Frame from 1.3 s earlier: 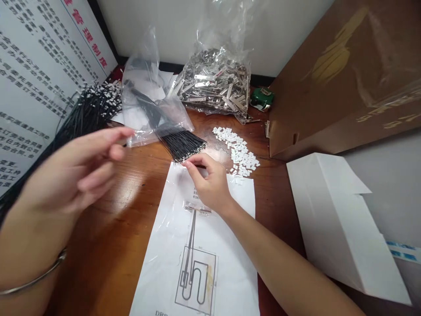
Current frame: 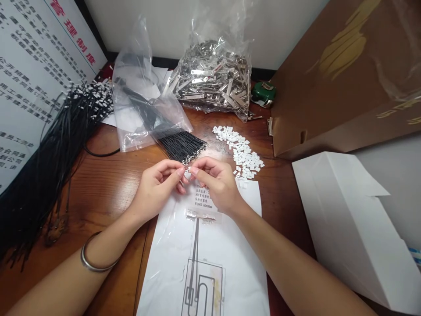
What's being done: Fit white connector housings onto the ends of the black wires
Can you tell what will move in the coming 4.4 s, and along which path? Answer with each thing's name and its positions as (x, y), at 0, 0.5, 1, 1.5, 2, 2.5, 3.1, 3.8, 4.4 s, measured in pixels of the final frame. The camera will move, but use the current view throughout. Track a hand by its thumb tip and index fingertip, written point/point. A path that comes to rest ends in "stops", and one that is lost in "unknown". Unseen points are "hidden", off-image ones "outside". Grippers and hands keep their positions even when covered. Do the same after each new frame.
left hand: (189, 169)/(185, 171) (189, 174)/(187, 176) (192, 175)/(189, 176) (194, 179)/(190, 176) (192, 177)/(188, 175) (191, 178)/(187, 177) (188, 181)/(182, 185) (188, 178)/(183, 180) (188, 175)/(181, 178)
right hand: (190, 168)/(193, 175) (190, 170)/(194, 176) (192, 168)/(195, 175) (193, 168)/(196, 174) (193, 171)/(196, 176) (191, 172)/(195, 179) (188, 177)/(192, 184) (188, 174)/(192, 181) (185, 172)/(189, 178)

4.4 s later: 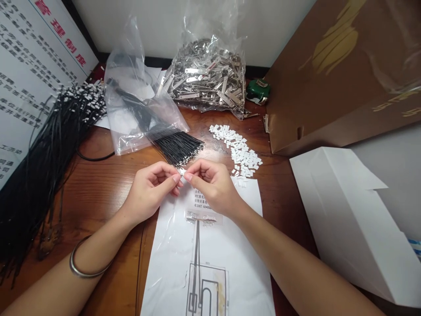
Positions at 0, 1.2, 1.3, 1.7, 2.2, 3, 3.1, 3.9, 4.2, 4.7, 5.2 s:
thin black wire with metal terminal: (142, 239) (142, 245) (143, 245) (145, 242) (146, 242) (141, 247) stops

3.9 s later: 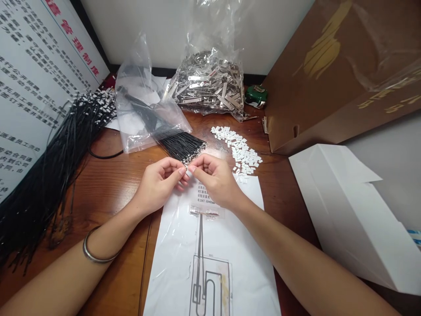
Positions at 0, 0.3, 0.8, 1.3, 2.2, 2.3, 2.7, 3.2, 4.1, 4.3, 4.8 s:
right hand: (187, 167)/(190, 172) (188, 168)/(191, 172) (189, 168)/(193, 173) (189, 168)/(192, 171) (187, 171)/(191, 175) (187, 171)/(191, 175) (189, 167)/(191, 172) (191, 166)/(192, 176) (192, 173)/(195, 187) stops

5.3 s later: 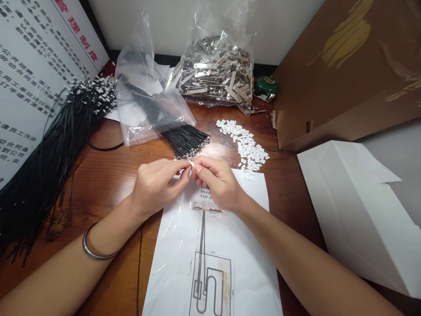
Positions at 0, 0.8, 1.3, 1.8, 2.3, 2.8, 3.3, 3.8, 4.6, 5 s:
thin black wire with metal terminal: (141, 236) (142, 237) (143, 235) (143, 235) (144, 234) (144, 235) (136, 243) (67, 187) hidden hidden
small white connector housing: (192, 164) (192, 164) (192, 165) (192, 164) (193, 163) (193, 163) (221, 146) hidden hidden hidden
left hand: (187, 168)/(190, 168) (187, 168)/(190, 167) (194, 167)/(191, 168) (194, 166)/(189, 168) (196, 163)/(189, 164) (197, 166)/(190, 165) (182, 174)/(189, 182) (120, 99)/(88, 59) (221, 130)/(219, 128) (222, 126)/(220, 129)
right hand: (195, 166)/(195, 180) (194, 166)/(193, 179) (195, 164)/(193, 179) (195, 165)/(193, 179) (196, 163)/(195, 177) (194, 166)/(198, 181) (220, 138)/(210, 148) (192, 160)/(191, 176) (201, 168)/(217, 178) (201, 168)/(217, 177)

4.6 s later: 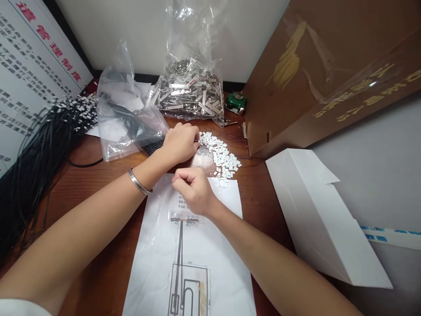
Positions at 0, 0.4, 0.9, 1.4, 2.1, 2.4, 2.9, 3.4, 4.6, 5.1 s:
small white connector housing: hidden (200, 141) (180, 157) (170, 166) (170, 169) (170, 169) (170, 169) (170, 170) (165, 177) (165, 174)
left hand: (197, 143)/(197, 141) (198, 140)/(197, 142) (174, 155)/(175, 161) (166, 167)/(167, 166) (148, 167)/(154, 166) (150, 166)/(154, 168) (148, 164)/(152, 166) (144, 162)/(151, 163) (147, 160)/(151, 159) (121, 185)/(139, 177)
right hand: (175, 182)/(189, 190) (174, 181)/(189, 190) (180, 157)/(172, 164) (172, 166)/(171, 168) (173, 167)/(172, 171) (172, 168)/(172, 173) (172, 168)/(172, 172) (171, 169)/(171, 174) (165, 178)/(162, 182) (163, 180)/(157, 180)

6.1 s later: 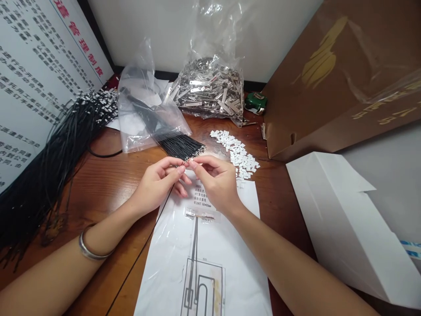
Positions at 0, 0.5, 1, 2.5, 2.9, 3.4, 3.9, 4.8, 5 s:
small white connector housing: (188, 162) (187, 164) (191, 164) (193, 169) (192, 171) (189, 175) (188, 175) stops
thin black wire with metal terminal: (151, 233) (148, 234) (135, 242) (127, 241) (127, 243) (127, 244) (126, 244) (124, 247) (124, 247)
left hand: (191, 168)/(186, 167) (192, 174)/(186, 168) (187, 169)/(187, 171) (195, 176)/(193, 181) (193, 175)/(190, 179) (194, 180)/(189, 188) (195, 181)/(188, 189) (193, 179)/(185, 188) (192, 180)/(184, 188)
right hand: (190, 163)/(189, 165) (190, 165)/(188, 168) (192, 163)/(192, 167) (195, 167)/(198, 177) (194, 169)/(197, 179) (192, 174)/(195, 185) (191, 176)/(196, 187) (188, 177)/(193, 187) (188, 177)/(194, 188)

